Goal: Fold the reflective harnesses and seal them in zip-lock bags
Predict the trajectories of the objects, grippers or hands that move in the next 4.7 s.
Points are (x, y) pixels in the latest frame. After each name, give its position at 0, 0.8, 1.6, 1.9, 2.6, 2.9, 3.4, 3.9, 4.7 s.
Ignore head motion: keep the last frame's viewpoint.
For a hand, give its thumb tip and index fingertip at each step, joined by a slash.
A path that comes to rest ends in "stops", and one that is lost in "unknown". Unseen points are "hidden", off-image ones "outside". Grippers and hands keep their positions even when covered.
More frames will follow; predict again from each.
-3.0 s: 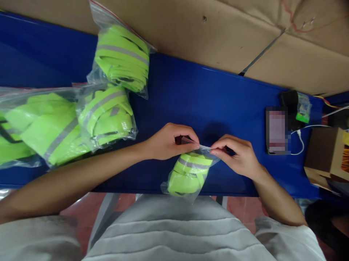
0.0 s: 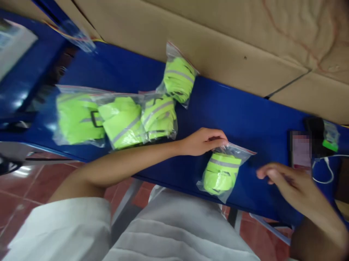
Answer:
clear zip-lock bag: (224, 169) (213, 112) (204, 90) (204, 90) (204, 90) (208, 86) (230, 108) (230, 141) (222, 144)
neon reflective harness: (221, 173) (209, 114) (204, 93) (204, 93) (204, 93) (208, 89) (226, 112) (226, 138) (219, 141)
clear zip-lock bag: (159, 117) (159, 117) (158, 111) (155, 124) (234, 105) (231, 103) (241, 107) stops
neon reflective harness: (159, 117) (159, 117) (158, 112) (155, 124) (234, 105) (231, 103) (240, 109) stops
bagged harness with diagonal stripe: (122, 122) (119, 121) (143, 79) stops
bagged harness with black buckle: (79, 118) (72, 115) (103, 94) (104, 85) (104, 61) (104, 66) stops
left hand: (228, 142)/(226, 146) (136, 140)/(103, 99) (116, 114)/(102, 90) (111, 97)/(101, 79) (114, 70)/(108, 58) (204, 116)/(216, 88) (200, 128)/(218, 125) (201, 146)/(214, 146) (221, 156)/(218, 157)
right hand: (269, 174)/(261, 173) (222, 110)/(222, 110) (167, 144)/(156, 124) (168, 134)/(155, 129) (247, 114)/(243, 113) (242, 122)/(233, 114) (248, 135)/(249, 118) (234, 147)/(231, 147) (223, 156)/(222, 153)

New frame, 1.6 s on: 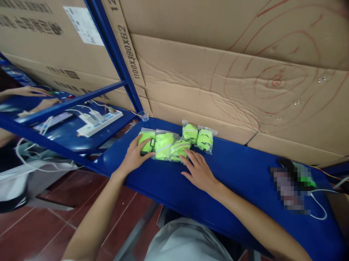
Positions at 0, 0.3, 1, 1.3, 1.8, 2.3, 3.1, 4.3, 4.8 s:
clear zip-lock bag: (205, 138) (205, 138) (205, 138) (207, 137) (217, 146) (221, 163) (217, 165) stops
neon reflective harness: (205, 140) (205, 140) (205, 140) (207, 139) (216, 148) (218, 162) (215, 164) stops
clear zip-lock bag: (179, 150) (177, 157) (223, 147) (222, 147) (226, 148) stops
neon reflective harness: (179, 150) (177, 157) (223, 147) (222, 147) (225, 149) stops
bagged harness with black buckle: (147, 141) (149, 137) (155, 126) stops
left hand: (154, 152)/(150, 139) (154, 142)/(151, 134) (160, 130)/(158, 125) (206, 154)/(211, 139) (204, 159)/(214, 156) (206, 169)/(213, 169) (219, 179)/(218, 181) stops
right hand: (183, 171)/(180, 156) (185, 162)/(178, 159) (231, 152)/(230, 152) (232, 158)/(225, 153) (234, 164)/(233, 154) (226, 171)/(226, 174) (220, 177)/(220, 178) stops

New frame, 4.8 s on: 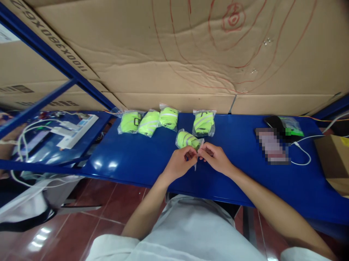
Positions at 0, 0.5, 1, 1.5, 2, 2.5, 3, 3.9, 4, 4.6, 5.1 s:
clear zip-lock bag: (189, 141) (189, 142) (189, 142) (191, 143) (196, 147) (197, 147) (188, 153) (178, 116) (178, 114) (181, 116) (181, 116)
neon reflective harness: (188, 141) (187, 141) (188, 141) (189, 141) (192, 145) (192, 147) (192, 154) (225, 133) (235, 127) stops
clear zip-lock bag: (204, 123) (204, 123) (204, 123) (204, 123) (204, 123) (204, 123) (204, 123) (204, 123) (204, 123) (204, 123) (198, 128)
neon reflective harness: (204, 123) (204, 123) (204, 123) (204, 123) (204, 123) (204, 123) (204, 123) (204, 123) (204, 123) (204, 123) (198, 129)
left hand: (196, 157)/(196, 158) (196, 157)/(195, 160) (195, 156)/(195, 157) (186, 145)/(184, 148) (194, 160)/(191, 133) (182, 149)/(176, 142) (170, 149)/(168, 152) (168, 117)/(163, 124) (168, 117)/(165, 125) (183, 125)/(187, 123) (202, 142)/(192, 124)
right hand: (199, 152)/(200, 155) (198, 153)/(198, 156) (199, 155)/(199, 158) (205, 150)/(208, 153) (199, 152)/(205, 152) (200, 154)/(197, 146) (194, 156)/(195, 153) (206, 148)/(204, 145) (200, 154)/(201, 153) (209, 133)/(212, 132) (202, 151)/(201, 152)

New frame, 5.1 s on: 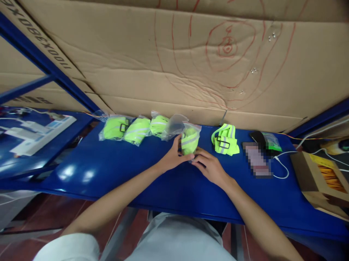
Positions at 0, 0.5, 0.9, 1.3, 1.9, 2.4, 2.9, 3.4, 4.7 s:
clear zip-lock bag: (190, 139) (193, 148) (188, 153) (187, 152) (188, 149) (194, 147) (193, 149) (188, 150) (179, 128)
neon reflective harness: (190, 140) (191, 148) (186, 151) (186, 149) (187, 148) (193, 146) (194, 150) (193, 151) (201, 133)
left hand: (194, 155)/(184, 134) (183, 155)/(188, 139) (194, 171)/(191, 167) (191, 167)/(190, 169) (186, 162)/(185, 164) (183, 148)/(181, 137) (179, 145)/(174, 147) (174, 142)/(168, 142) (185, 152)/(177, 145)
right hand: (193, 164)/(193, 165) (204, 148)/(203, 153) (196, 160)/(197, 164) (193, 165)/(196, 170) (197, 160)/(202, 162) (202, 153)/(206, 159) (200, 155)/(199, 147) (198, 155)/(201, 159) (179, 129)/(182, 120)

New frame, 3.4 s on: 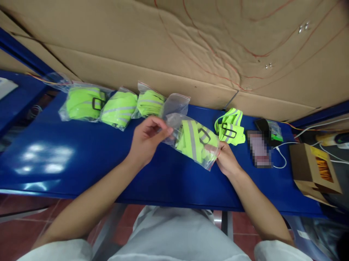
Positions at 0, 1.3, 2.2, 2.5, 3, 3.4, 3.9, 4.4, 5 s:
clear zip-lock bag: (192, 141) (179, 110) (177, 113) stops
neon reflective harness: (196, 141) (206, 118) stops
clear zip-lock bag: (150, 102) (150, 102) (152, 104) (109, 88) (160, 155) (173, 156) (173, 156) (172, 158) (170, 160)
neon reflective harness: (150, 104) (150, 104) (153, 105) (108, 91) (156, 158) (168, 154) (168, 153) (167, 155) (164, 157)
left hand: (175, 131)/(165, 130) (185, 140)/(174, 131) (158, 113)/(151, 95) (113, 110)/(88, 79) (137, 168)/(150, 151) (171, 167)/(174, 164) (185, 170)/(182, 175) (184, 177)/(182, 179) (179, 176)/(177, 180)
right hand: (203, 147)/(204, 150) (178, 112)/(181, 100) (171, 112)/(168, 107) (162, 126)/(169, 117) (184, 150)/(178, 143) (190, 160)/(191, 162) (189, 172)/(190, 171) (186, 173)/(185, 175) (184, 174)/(183, 176)

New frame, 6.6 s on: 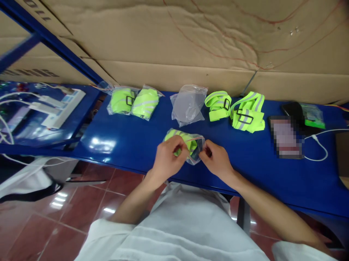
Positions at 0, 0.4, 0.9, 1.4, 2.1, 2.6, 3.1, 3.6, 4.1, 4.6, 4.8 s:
clear zip-lock bag: (185, 144) (183, 144) (190, 154) (194, 143) (191, 145) (172, 141) (137, 124) (148, 96) (182, 96) (184, 107) (179, 108)
neon reflective harness: (182, 141) (179, 141) (187, 153) (193, 143) (193, 146) (196, 148) (231, 138) (235, 102) stops
left hand: (184, 147)/(182, 154) (190, 152)/(190, 158) (182, 148)/(181, 139) (180, 147)/(173, 134) (174, 144)/(174, 146) (149, 133)/(152, 138) (116, 130)/(117, 132) (164, 129)/(156, 119) (191, 112)/(188, 111) (180, 123)/(182, 119) (157, 106)/(150, 94)
right hand: (202, 152)/(205, 155) (196, 152)/(197, 149) (193, 159)/(193, 155) (195, 154)/(197, 146) (195, 156)/(197, 142) (201, 155)/(202, 144) (235, 142)/(242, 135) (226, 120)/(237, 97) (210, 124)/(201, 114) (177, 101)/(176, 95) (177, 104)/(177, 95)

